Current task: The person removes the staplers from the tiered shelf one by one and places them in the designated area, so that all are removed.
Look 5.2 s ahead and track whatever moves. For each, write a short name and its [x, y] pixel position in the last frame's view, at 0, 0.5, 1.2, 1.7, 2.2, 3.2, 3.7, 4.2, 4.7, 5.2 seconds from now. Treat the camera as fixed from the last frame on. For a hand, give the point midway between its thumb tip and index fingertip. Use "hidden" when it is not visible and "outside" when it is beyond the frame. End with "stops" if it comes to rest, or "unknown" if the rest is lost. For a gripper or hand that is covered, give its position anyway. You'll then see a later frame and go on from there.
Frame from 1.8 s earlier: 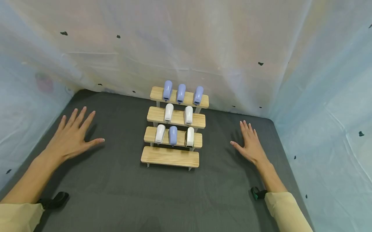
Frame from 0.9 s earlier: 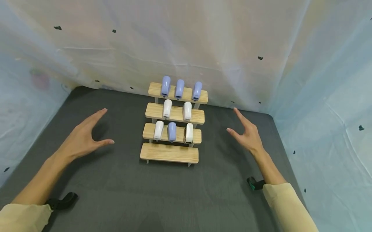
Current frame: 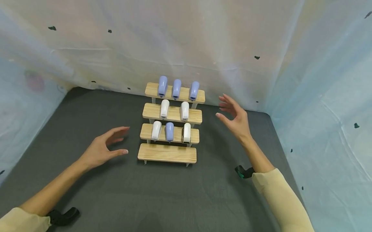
small lavender-blue stapler: [194, 91] [194, 91] [194, 91] [194, 90] [194, 90] [210, 93] [217, 99] [222, 108] [222, 115] [220, 119]
left hand: [125, 141] [133, 145] [139, 151] stops
right hand: [218, 105] [209, 95] [199, 90] [194, 89] [193, 89] [209, 92] [216, 99] [221, 107] [222, 114] [219, 118]

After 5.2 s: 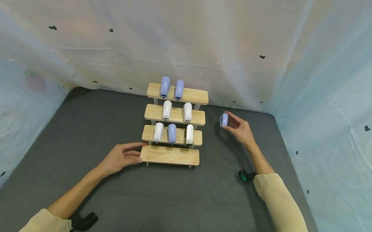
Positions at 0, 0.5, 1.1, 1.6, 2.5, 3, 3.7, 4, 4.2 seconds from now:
right hand: [223, 119] [221, 123] [221, 124] [221, 125] [224, 118] [225, 114] [220, 105] [215, 102] [211, 99]

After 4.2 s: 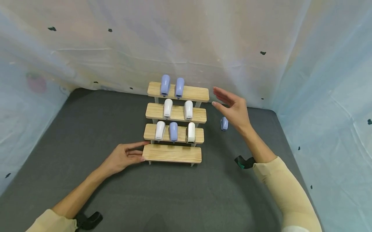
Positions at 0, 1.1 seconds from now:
right hand: [212, 96] [189, 86]

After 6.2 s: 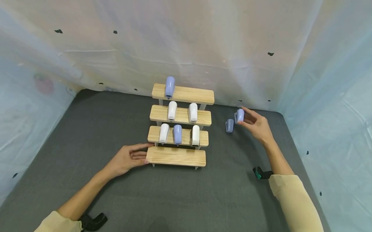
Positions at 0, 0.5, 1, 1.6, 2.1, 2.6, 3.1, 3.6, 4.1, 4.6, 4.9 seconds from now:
small lavender-blue stapler: [239, 117] [241, 121] [238, 124] [238, 126] stops
right hand: [238, 115] [239, 121] [236, 123] [236, 125] [239, 122] [242, 114] [237, 107] [230, 101] [219, 98] [207, 94] [198, 92]

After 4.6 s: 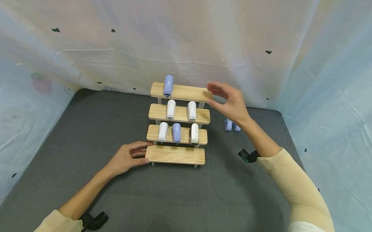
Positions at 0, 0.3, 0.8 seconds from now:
right hand: [206, 93] [197, 91] [184, 86]

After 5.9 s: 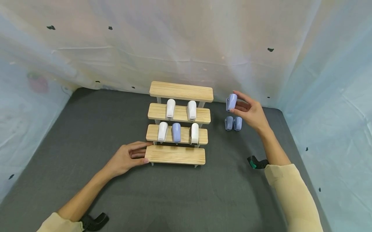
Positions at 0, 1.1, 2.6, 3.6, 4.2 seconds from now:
small lavender-blue stapler: [231, 102] [249, 120] [248, 127] stops
right hand: [230, 101] [247, 119] [246, 126] [253, 114] [241, 113]

